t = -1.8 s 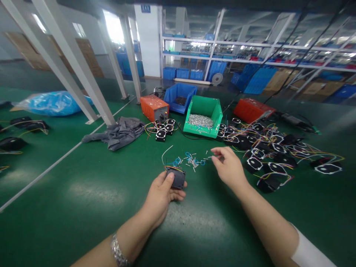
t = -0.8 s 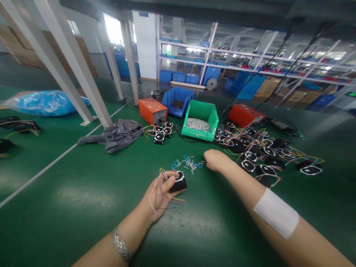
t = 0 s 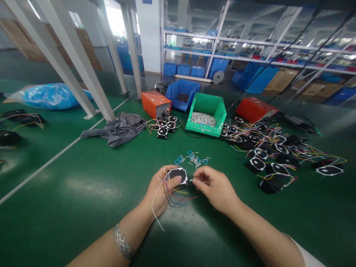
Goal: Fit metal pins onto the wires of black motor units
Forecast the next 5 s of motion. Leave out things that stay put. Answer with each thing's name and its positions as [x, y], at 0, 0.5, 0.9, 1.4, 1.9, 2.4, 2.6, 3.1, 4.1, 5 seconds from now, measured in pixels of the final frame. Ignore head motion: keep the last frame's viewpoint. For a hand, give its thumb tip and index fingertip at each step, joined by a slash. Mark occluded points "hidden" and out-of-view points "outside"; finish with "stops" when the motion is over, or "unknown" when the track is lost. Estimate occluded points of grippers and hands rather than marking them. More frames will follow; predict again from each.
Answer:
black motor unit with wires: [177, 177] [176, 178] [177, 179] [187, 188] [186, 183] [186, 181] [188, 182] [190, 188] [189, 191] [197, 215]
left hand: [183, 177]/[178, 169] [183, 177]/[178, 168] [184, 178]/[179, 170] [188, 189]/[186, 175] [185, 183]/[184, 172] [181, 176]/[178, 175] [182, 178]/[177, 179] [186, 183]/[183, 176] [190, 185]/[187, 178] [198, 209]/[192, 175]
right hand: [194, 179]/[192, 179] [193, 182]/[192, 184] [191, 183]/[188, 186] [198, 174]/[195, 173] [197, 184]/[186, 179] [210, 160]/[209, 155] [207, 160]/[203, 158] [212, 167]/[208, 168] [195, 179]/[190, 179] [189, 190]/[186, 198]

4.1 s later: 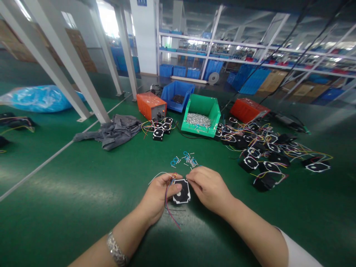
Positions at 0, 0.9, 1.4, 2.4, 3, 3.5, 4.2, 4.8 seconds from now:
black motor unit with wires: [181, 191] [187, 215] [170, 182] [143, 136] stops
black motor unit with wires: [249, 164] [249, 164] [249, 164] [232, 151] [175, 181] [183, 188] [167, 177] [165, 177]
left hand: [184, 186]/[182, 178] [192, 209]/[187, 175] [173, 173]/[166, 162] [172, 178]/[170, 166] [177, 174]/[179, 174] [177, 175]/[185, 179] [166, 166]/[170, 172] [168, 168]/[170, 170]
right hand: [190, 179]/[184, 180] [183, 191]/[180, 198] [198, 172]/[189, 165] [227, 159]/[230, 147] [204, 165]/[204, 165] [189, 180]/[188, 183] [203, 167]/[196, 161] [195, 167]/[194, 165]

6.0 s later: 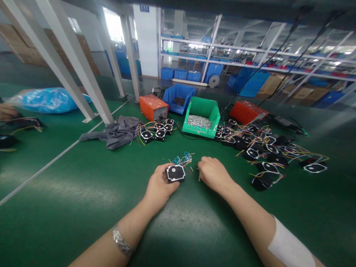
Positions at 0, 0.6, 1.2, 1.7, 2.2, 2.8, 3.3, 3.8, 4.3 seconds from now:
black motor unit with wires: [175, 174] [173, 171] [174, 171] [176, 173] [173, 170] [181, 179] [181, 179] [182, 179] [168, 167]
left hand: [181, 183]/[176, 166] [181, 180]/[174, 164] [181, 180]/[174, 164] [182, 182]/[175, 166] [170, 168]/[171, 160] [179, 178]/[182, 169] [178, 178]/[182, 169] [179, 179]/[183, 170] [164, 165]/[165, 160]
right hand: [203, 169]/[202, 171] [188, 177]/[186, 176] [184, 175]/[189, 176] [184, 172]/[189, 174] [186, 173]/[187, 171] [191, 168]/[190, 172] [191, 171]/[185, 173] [191, 169]/[185, 174] [189, 173]/[189, 175]

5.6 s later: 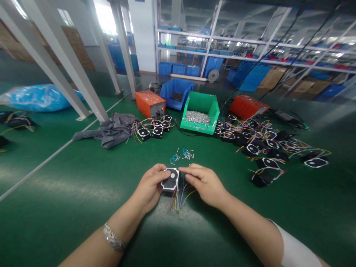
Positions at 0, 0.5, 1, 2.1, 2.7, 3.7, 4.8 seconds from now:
black motor unit with wires: [171, 179] [172, 183] [177, 193] [147, 161] [154, 139] stops
black motor unit with wires: [262, 177] [262, 177] [262, 177] [262, 177] [263, 178] [164, 172] [164, 171]
left hand: [171, 171]/[167, 170] [174, 174]/[173, 173] [179, 185]/[180, 180] [147, 155]/[141, 165] [162, 165]/[157, 151] [163, 162]/[167, 163] [164, 161]/[168, 165]
right hand: [187, 172]/[178, 167] [199, 177]/[199, 180] [183, 177]/[186, 179] [214, 162]/[210, 156] [274, 185]/[262, 171] [185, 154]/[186, 154] [195, 154]/[193, 154]

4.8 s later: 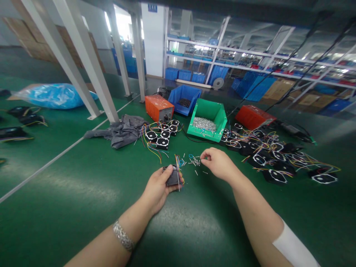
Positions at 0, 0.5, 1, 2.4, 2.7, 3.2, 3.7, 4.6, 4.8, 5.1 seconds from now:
black motor unit with wires: [172, 176] [174, 177] [175, 178] [177, 177] [171, 172] [180, 176] [184, 182] [181, 178] [176, 173] [176, 171]
left hand: [173, 166]/[176, 170] [172, 166]/[181, 172] [176, 168]/[179, 171] [182, 182]/[176, 162] [179, 178]/[171, 164] [183, 182]/[178, 167] [187, 189]/[185, 172] [183, 186]/[181, 168] [179, 178]/[176, 163] [179, 176]/[172, 162]
right hand: [203, 161]/[200, 160] [205, 173]/[204, 177] [201, 170]/[201, 174] [192, 172]/[197, 177] [197, 173]/[200, 171] [190, 170]/[192, 175] [191, 167]/[192, 171] [195, 166]/[196, 168] [202, 159]/[203, 155] [191, 166]/[196, 158]

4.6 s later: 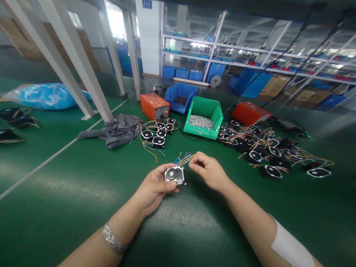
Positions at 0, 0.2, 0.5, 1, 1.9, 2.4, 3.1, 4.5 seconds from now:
black motor unit with wires: [175, 177] [170, 171] [171, 170] [173, 174] [176, 185] [174, 185] [176, 196] [152, 164]
left hand: [178, 184]/[176, 166] [174, 177]/[171, 161] [174, 174]/[168, 160] [172, 170]/[173, 161] [177, 176]/[176, 173] [176, 175]/[170, 171] [181, 185]/[173, 180] [149, 156]/[144, 162]
right hand: [190, 164]/[191, 166] [199, 157]/[199, 153] [188, 165]/[193, 156] [192, 159]/[191, 164] [182, 173]/[180, 174] [185, 168]/[182, 170] [184, 173]/[185, 175] [189, 171]/[186, 170]

